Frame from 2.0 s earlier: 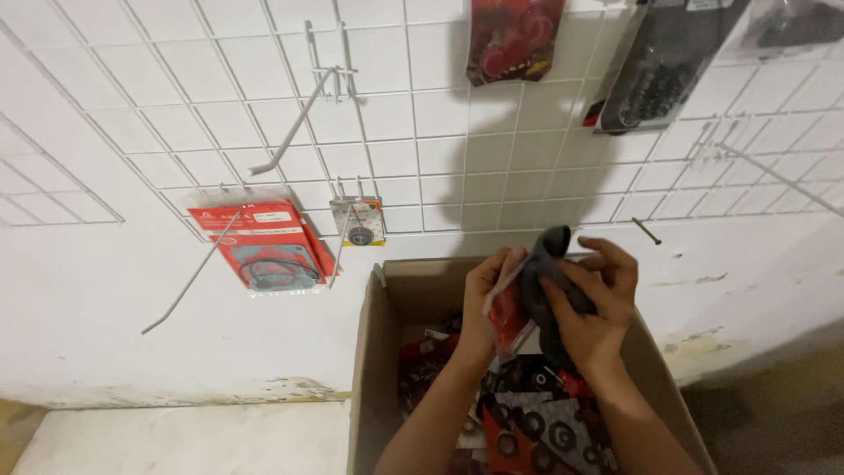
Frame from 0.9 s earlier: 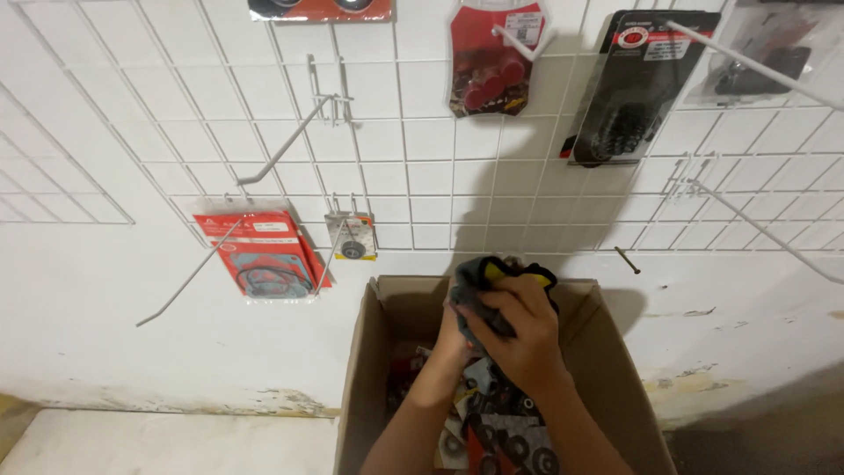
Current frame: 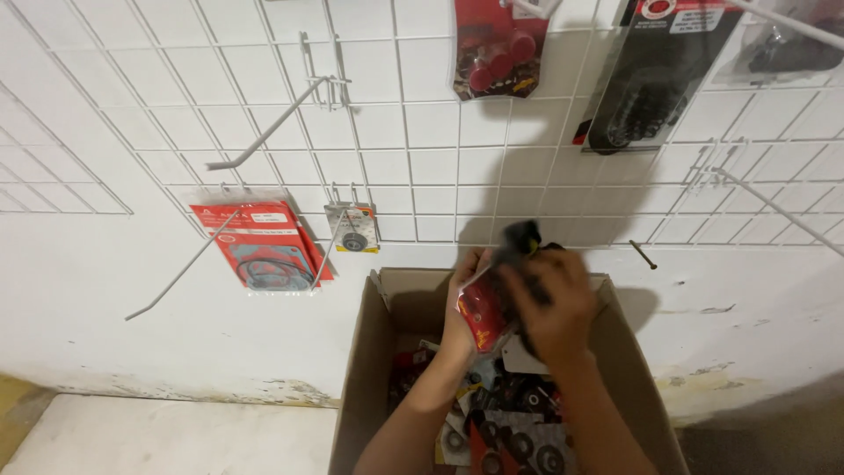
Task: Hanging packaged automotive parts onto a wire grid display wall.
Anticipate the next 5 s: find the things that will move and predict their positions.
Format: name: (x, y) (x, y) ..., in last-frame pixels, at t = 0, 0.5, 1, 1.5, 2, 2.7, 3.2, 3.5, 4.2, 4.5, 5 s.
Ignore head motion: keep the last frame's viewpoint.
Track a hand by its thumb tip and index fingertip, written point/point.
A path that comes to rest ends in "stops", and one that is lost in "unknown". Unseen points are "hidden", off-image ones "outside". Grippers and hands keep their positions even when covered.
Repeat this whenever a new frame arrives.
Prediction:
red blister pack of rollers: (484, 309) (487, 306) (501, 315) (499, 316) (487, 326) (476, 312) (470, 290) (472, 304) (493, 320) (498, 320) (485, 326)
gray and yellow cleaning cloth: (522, 268) (530, 274) (540, 276) (545, 282) (521, 292) (523, 290) (502, 317) (511, 307) (540, 294) (544, 292) (526, 295)
left hand: (488, 246)/(494, 260) (495, 248)/(504, 256) (511, 257)/(525, 263) (505, 264)/(523, 268) (500, 297)/(493, 266) (497, 272)/(512, 267) (488, 264)/(504, 259) (493, 264)/(509, 259) (501, 266)/(517, 261) stops
right hand: (504, 268)/(524, 273) (516, 271)/(532, 267) (522, 290)/(544, 281) (521, 279)/(542, 278) (493, 311)/(514, 304) (504, 314)/(518, 308) (460, 349)/(474, 346) (480, 335)/(499, 330) (518, 304)/(533, 299) (534, 296)/(550, 285) (504, 318)/(507, 306)

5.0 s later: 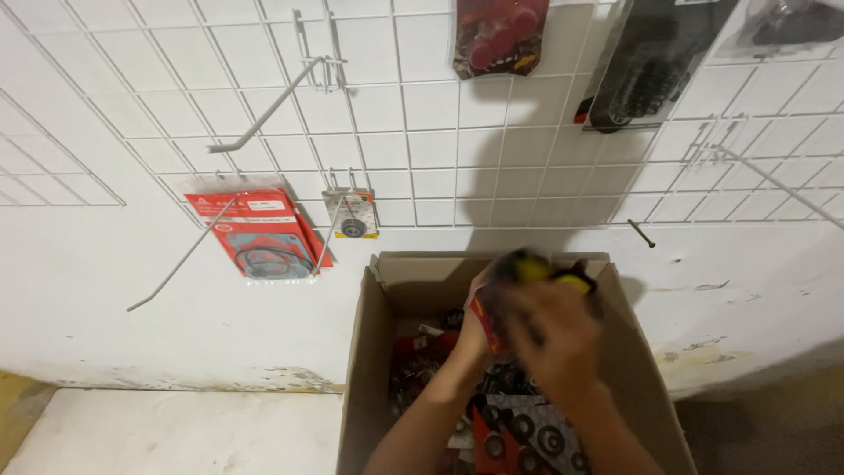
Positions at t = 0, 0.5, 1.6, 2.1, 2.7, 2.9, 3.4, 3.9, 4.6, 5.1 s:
red blister pack of rollers: (488, 314) (488, 319) (493, 315) (492, 303) (472, 271) (470, 291) (477, 284) (477, 281) (481, 278) (481, 273)
gray and yellow cleaning cloth: (530, 281) (529, 279) (535, 270) (543, 280) (512, 297) (543, 272) (528, 291) (519, 303) (517, 309) (511, 311)
left hand: (506, 248)/(523, 248) (497, 263)/(515, 262) (505, 246)/(521, 258) (487, 252)/(509, 250) (481, 250)/(498, 244) (475, 249)/(490, 242) (477, 243)/(490, 240) (483, 253)/(483, 244) (480, 273)/(484, 252) (482, 272)/(468, 241)
right hand: (507, 305)/(510, 292) (513, 305)/(509, 294) (513, 299)/(517, 285) (535, 275)/(547, 272) (472, 325)/(474, 315) (517, 283)/(517, 277) (504, 310)/(486, 321) (492, 329)/(478, 328) (495, 332)/(480, 325) (481, 337)/(477, 320)

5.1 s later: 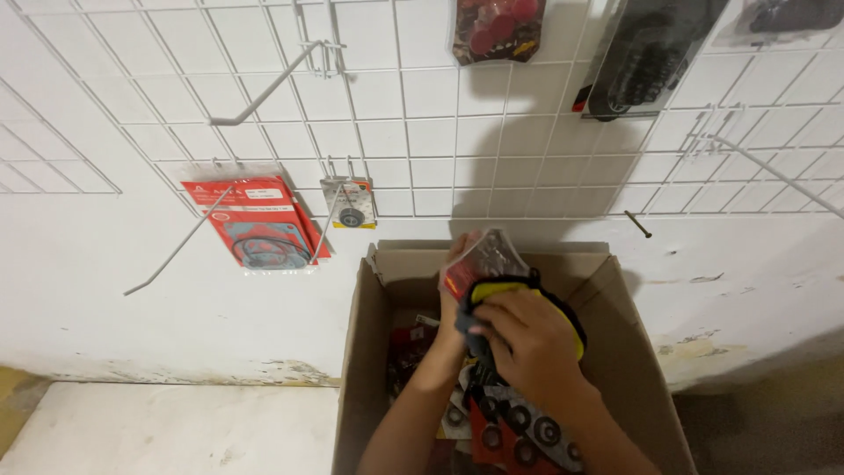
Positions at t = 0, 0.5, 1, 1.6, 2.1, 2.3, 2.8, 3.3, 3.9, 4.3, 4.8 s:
red blister pack of rollers: (481, 267) (493, 259) (498, 282) (504, 310) (500, 313) (499, 324) (489, 300) (491, 303) (476, 287) (478, 290) (498, 303)
gray and yellow cleaning cloth: (512, 303) (495, 313) (539, 287) (560, 259) (547, 265) (537, 273) (543, 293) (544, 295) (530, 286) (513, 278) (538, 283)
left hand: (482, 265)/(468, 235) (489, 278)/(465, 234) (521, 262)/(540, 257) (519, 265)/(522, 257) (516, 275)/(535, 265) (522, 258)/(530, 261) (516, 250)/(520, 266) (518, 253)/(522, 274) (476, 232)/(480, 246) (467, 239)/(480, 248) (517, 253)/(523, 268)
right hand: (482, 329)/(478, 312) (484, 317)/(490, 296) (511, 295)/(492, 301) (561, 262)/(548, 261) (552, 274)/(536, 267) (535, 284)/(521, 282) (537, 266)/(548, 267) (534, 269)/(547, 271) (521, 277)/(530, 273) (516, 291)/(511, 283) (540, 274)/(540, 264)

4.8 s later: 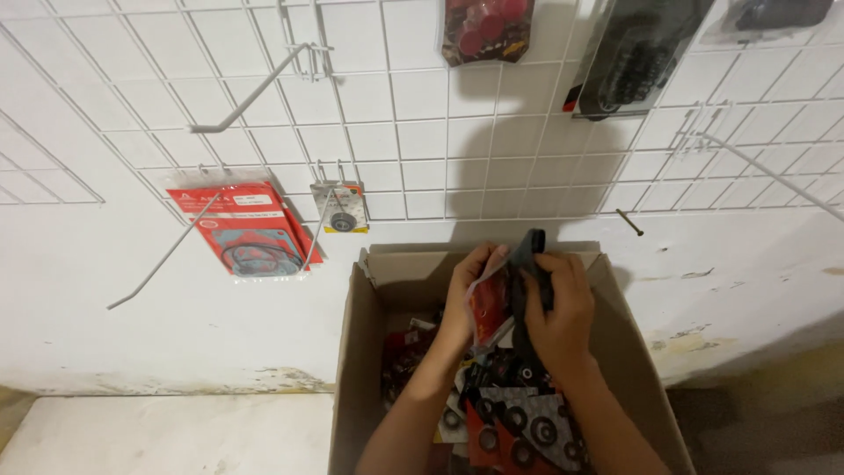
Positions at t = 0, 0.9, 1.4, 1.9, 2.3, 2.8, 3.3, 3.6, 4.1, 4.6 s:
red blister pack of rollers: (489, 301) (469, 261) (498, 288) (503, 267) (519, 251) (524, 274) (529, 290) (525, 283) (527, 297) (528, 284)
gray and yellow cleaning cloth: (529, 280) (498, 297) (576, 317) (560, 256) (564, 262) (561, 276) (562, 250) (575, 243) (572, 251) (566, 256)
left hand: (508, 250)/(514, 265) (469, 263)/(454, 231) (486, 284)/(483, 275) (497, 261)/(494, 238) (499, 242)/(518, 227) (502, 251)/(520, 251) (516, 248)/(538, 253) (508, 251)/(529, 250) (519, 268)/(540, 251) (518, 256)/(540, 255)
right hand: (531, 271)/(530, 260) (470, 330)/(480, 291) (543, 308)/(550, 283) (539, 269)/(517, 262) (532, 280)/(503, 285) (549, 259)/(570, 227) (565, 271)/(541, 259) (581, 261)/(556, 252) (556, 262)/(531, 253) (571, 258)/(563, 250)

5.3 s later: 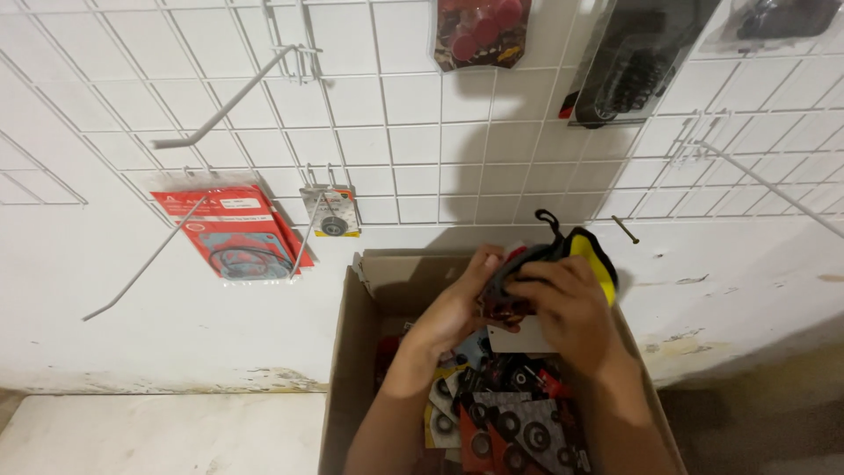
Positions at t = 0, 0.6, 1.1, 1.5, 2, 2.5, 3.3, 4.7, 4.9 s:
red blister pack of rollers: (506, 298) (509, 284) (515, 290) (513, 295) (528, 281) (523, 280) (524, 281) (469, 258) (488, 262)
gray and yellow cleaning cloth: (567, 264) (579, 264) (554, 270) (555, 272) (567, 265) (575, 262) (566, 256) (527, 283) (541, 288)
left hand: (493, 254)/(517, 252) (492, 257)/(513, 259) (503, 258)/(521, 263) (502, 252)/(523, 244) (517, 273)/(530, 258) (521, 292)/(514, 260) (521, 294)/(515, 258) (445, 244)/(447, 233) (471, 244)/(473, 232)
right hand: (542, 284)/(517, 288) (560, 274)/(534, 279) (531, 293)/(501, 298) (537, 289)/(507, 270) (558, 264)/(550, 258) (582, 261)/(565, 249) (568, 267)/(547, 255) (539, 289)/(513, 280) (543, 288)/(525, 275)

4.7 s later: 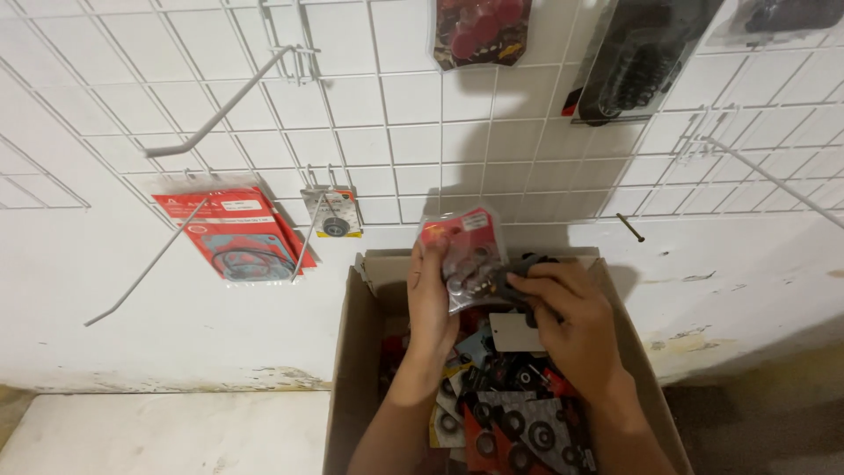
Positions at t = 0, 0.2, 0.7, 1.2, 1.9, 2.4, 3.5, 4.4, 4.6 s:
red blister pack of rollers: (466, 257) (485, 261) (501, 250) (491, 244) (478, 244) (504, 251) (508, 258) (513, 291) (514, 304)
gray and yellow cleaning cloth: (524, 282) (538, 287) (551, 276) (544, 281) (551, 298) (544, 301) (549, 275) (552, 266) (565, 272)
left hand: (441, 243)/(443, 232) (467, 243)/(469, 231) (490, 244)/(482, 219) (463, 249)/(465, 235) (437, 241)/(447, 221) (488, 253)/(498, 241) (506, 235)/(485, 233) (485, 246)/(493, 240) (498, 262)/(532, 273)
right hand: (536, 288)/(509, 279) (540, 286)/(522, 274) (548, 269)/(541, 258) (535, 268)/(537, 264) (538, 266)/(542, 263) (543, 263)/(551, 266) (512, 295)/(486, 299) (555, 266)/(541, 265) (533, 282)/(510, 284)

